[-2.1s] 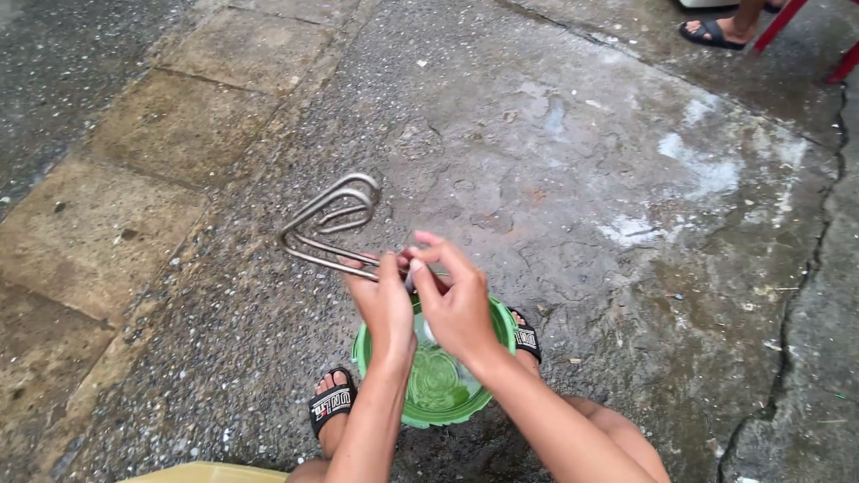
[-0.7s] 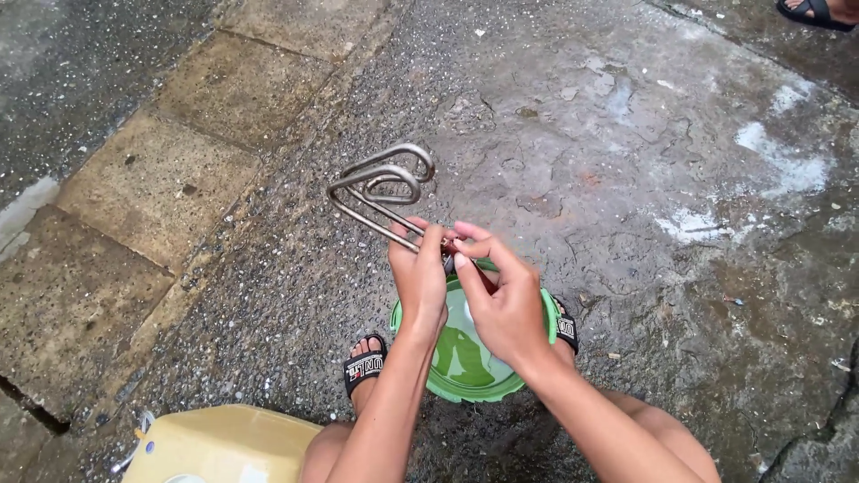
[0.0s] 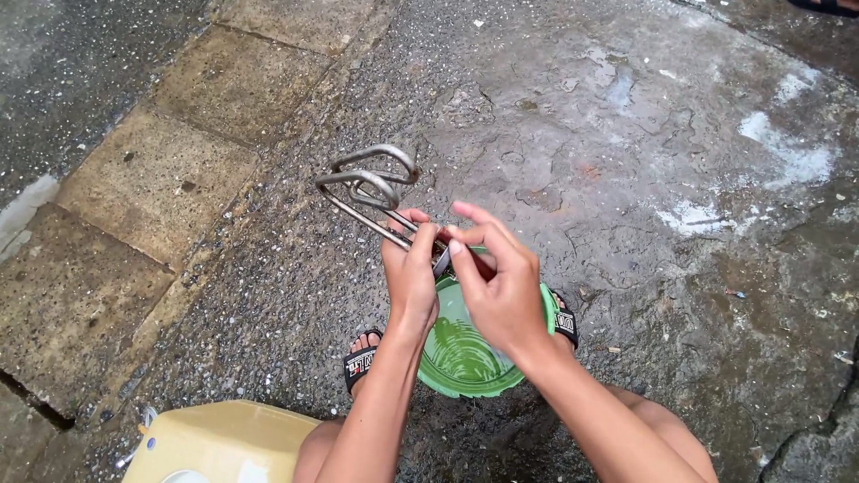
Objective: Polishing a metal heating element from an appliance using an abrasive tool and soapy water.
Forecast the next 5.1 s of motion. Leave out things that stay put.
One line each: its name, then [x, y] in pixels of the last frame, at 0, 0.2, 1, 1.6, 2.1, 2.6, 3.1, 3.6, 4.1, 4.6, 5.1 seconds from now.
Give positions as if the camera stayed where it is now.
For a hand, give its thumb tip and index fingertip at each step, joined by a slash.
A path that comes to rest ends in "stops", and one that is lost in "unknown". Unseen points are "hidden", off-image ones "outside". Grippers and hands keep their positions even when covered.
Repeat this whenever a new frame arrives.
bent metal heating element: [368, 212] [376, 210] [310, 237] [303, 240] [298, 238] [343, 248] [476, 340] [462, 365] [472, 393] [394, 309] [329, 310]
dark red abrasive stick: [472, 258] [480, 221] hidden hidden [456, 351] [509, 267] [554, 343] [511, 362] [522, 372] [537, 337] [474, 375]
left hand: [433, 228]/[422, 217] [447, 229]/[433, 217] [363, 238]/[374, 244] [353, 239]/[368, 247] [349, 246]/[359, 242] [411, 241]/[412, 245] [455, 353]/[460, 341] [441, 394]/[435, 402] [440, 409]/[442, 405] [423, 345]/[427, 355] [342, 325]/[381, 325]
right hand: [460, 244]/[447, 237] [480, 220]/[470, 210] [449, 292]/[443, 303] [474, 363]/[479, 367] [454, 349]/[451, 349] [505, 265]/[499, 269] [567, 356]/[544, 343] [525, 374]/[506, 362] [525, 380]/[497, 371] [519, 362]/[508, 349] [407, 407]/[408, 363]

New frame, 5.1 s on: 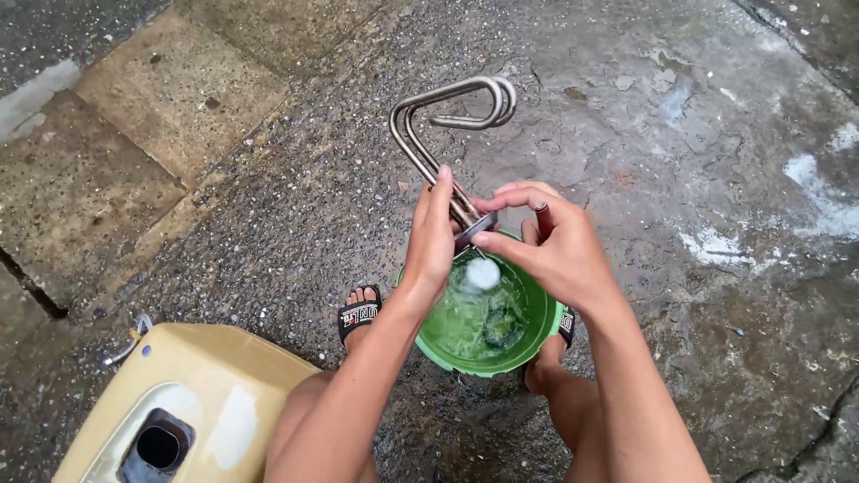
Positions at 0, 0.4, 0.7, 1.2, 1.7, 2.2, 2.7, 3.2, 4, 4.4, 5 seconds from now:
bent metal heating element: [424, 160] [438, 138] [459, 143] [479, 149] [476, 148] [476, 151] [458, 137] [417, 127] [413, 122] [381, 129] [365, 133]
dark red abrasive stick: [544, 223] [546, 213] [551, 214] [559, 220] [555, 224] [552, 223] [562, 213] [551, 197] [531, 202] [518, 197] [497, 182]
left hand: [439, 168]/[458, 189] [435, 157]/[462, 185] [446, 159]/[478, 182] [454, 159]/[487, 176] [454, 155]/[484, 174] [459, 153]/[491, 171] [451, 158]/[475, 170] [454, 150]/[449, 150] [451, 145]/[449, 146] [460, 155]/[429, 143] [428, 139]/[415, 142]
right hand: [481, 240]/[489, 207] [479, 224]/[484, 217] [494, 219]/[489, 225] [503, 221]/[488, 217] [496, 236]/[483, 230] [491, 238]/[486, 238] [498, 213]/[494, 205] [581, 157]/[531, 148] [539, 175]/[512, 159] [525, 181]/[510, 153] [490, 191]/[490, 155]

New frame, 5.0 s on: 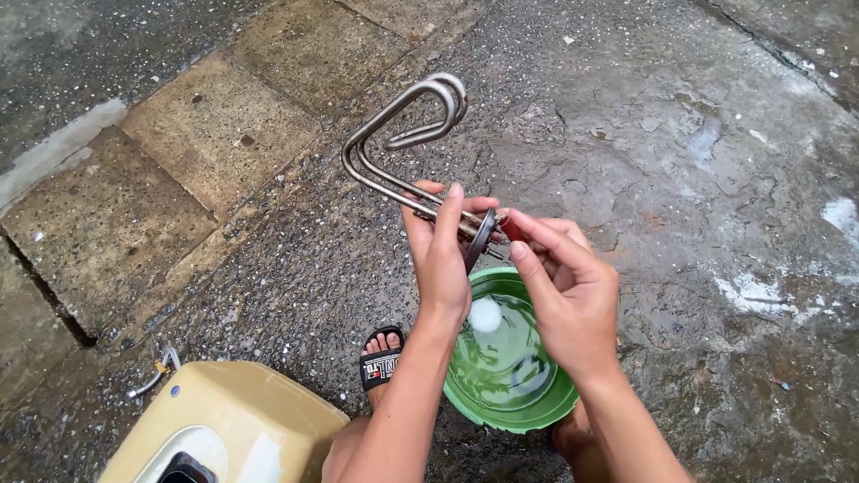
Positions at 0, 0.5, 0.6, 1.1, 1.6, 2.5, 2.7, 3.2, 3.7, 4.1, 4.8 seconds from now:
bent metal heating element: [387, 182] [374, 200] [374, 200] [384, 208] [387, 207] [400, 200] [398, 202] [398, 199] [403, 198] [407, 195] [408, 203]
dark red abrasive stick: [518, 237] [499, 241] [496, 241] [488, 222] [493, 216] [493, 223] [490, 226] [491, 237] [492, 234] [482, 239] [490, 238]
left hand: [449, 191]/[436, 191] [440, 191]/[422, 197] [438, 191]/[420, 197] [453, 200]/[431, 207] [455, 205]/[432, 206] [463, 209]/[441, 204] [462, 212]/[439, 206] [462, 196]/[443, 203] [453, 193]/[443, 202] [459, 188]/[447, 204] [455, 196]/[449, 211]
right hand: [511, 245]/[511, 210] [497, 248]/[488, 213] [491, 251]/[484, 211] [487, 246]/[476, 186] [501, 242]/[488, 190] [496, 250]/[484, 195] [495, 255]/[481, 202] [496, 265]/[484, 209] stops

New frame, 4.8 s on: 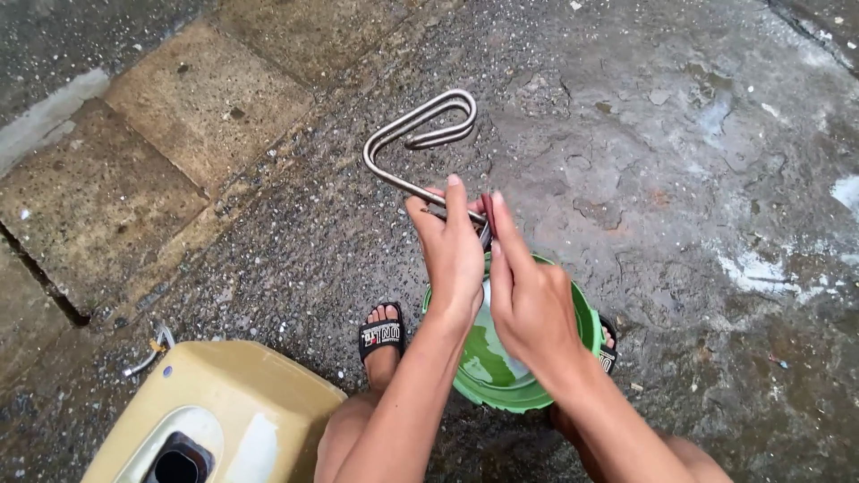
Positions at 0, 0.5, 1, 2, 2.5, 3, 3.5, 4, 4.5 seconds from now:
right hand: [497, 252]/[488, 196] [496, 242]/[483, 185] [501, 246]/[506, 188] [502, 246]/[492, 188] [503, 238]/[495, 180] [504, 259]/[505, 196] [502, 255]/[488, 197] [500, 247]/[487, 191] [509, 247]/[497, 193]

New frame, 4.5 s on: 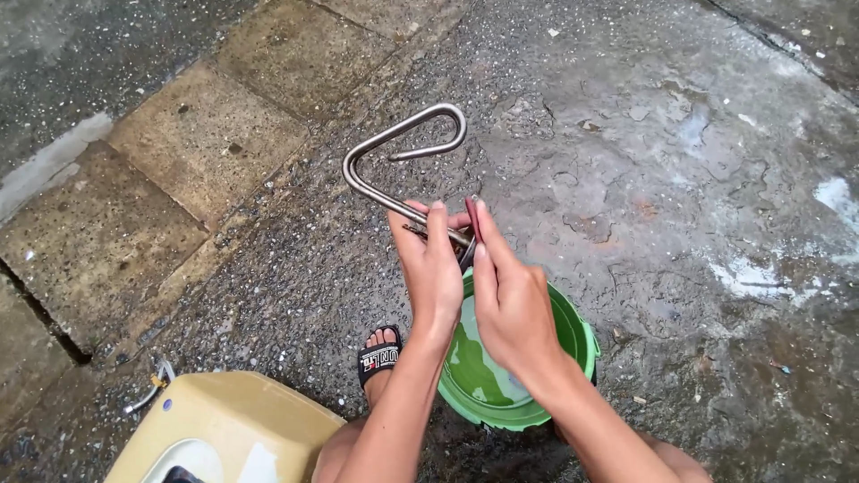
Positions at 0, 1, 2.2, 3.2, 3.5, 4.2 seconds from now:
bent metal heating element: [385, 200] [400, 196] [388, 188] [449, 226] [486, 302] [485, 303]
dark red abrasive stick: [475, 225] [481, 220] [519, 233] [508, 381] [522, 355] [529, 364]
left hand: [445, 205]/[434, 206] [448, 209]/[436, 207] [413, 204]/[426, 203] [484, 254]/[464, 239] [486, 334]/[474, 308] [497, 324]/[498, 319]
right hand: [488, 263]/[474, 212] [486, 246]/[469, 198] [538, 227]/[500, 232] [504, 367]/[506, 384] [530, 366]/[529, 361] [528, 368]/[536, 362]

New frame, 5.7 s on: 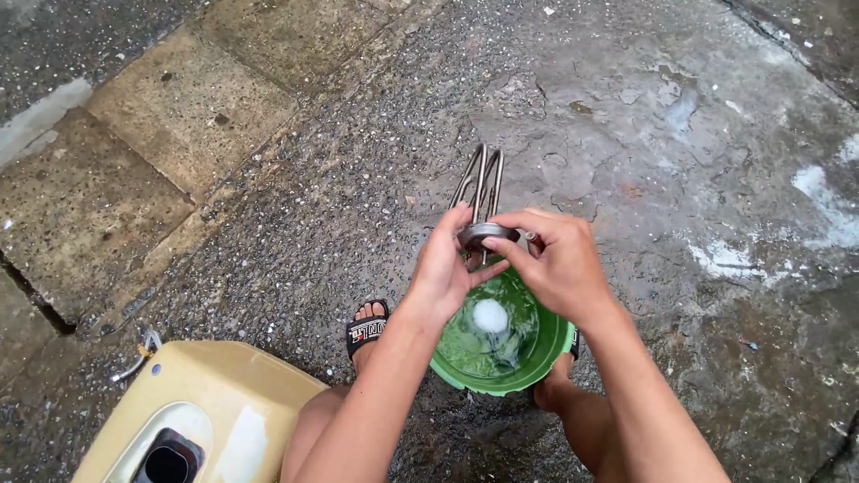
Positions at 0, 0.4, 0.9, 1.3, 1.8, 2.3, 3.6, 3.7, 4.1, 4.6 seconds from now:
bent metal heating element: [481, 195] [486, 154] [504, 170] [532, 186] [517, 178] [514, 206] [492, 185] [494, 197] [506, 198] [508, 197]
dark red abrasive stick: [536, 246] [541, 257] [558, 209] [560, 215] [567, 220] [596, 209] [576, 221] [562, 223] [548, 216] [531, 231]
left hand: [464, 203]/[475, 212] [474, 204]/[471, 184] [467, 227]/[486, 190] [491, 255]/[498, 207] [482, 224]/[486, 204] [465, 236]/[470, 216] [482, 238]/[481, 210] [510, 261]/[502, 227] [512, 248]/[510, 235] [518, 249]/[511, 237]
right hand: [495, 243]/[486, 224] [489, 244]/[486, 230] [578, 174]/[545, 151] [577, 178]/[555, 153] [590, 181]/[553, 150] [622, 171]/[603, 141] [598, 177]/[591, 162] [598, 177]/[601, 163] [576, 190]/[589, 173] [543, 199]/[548, 171]

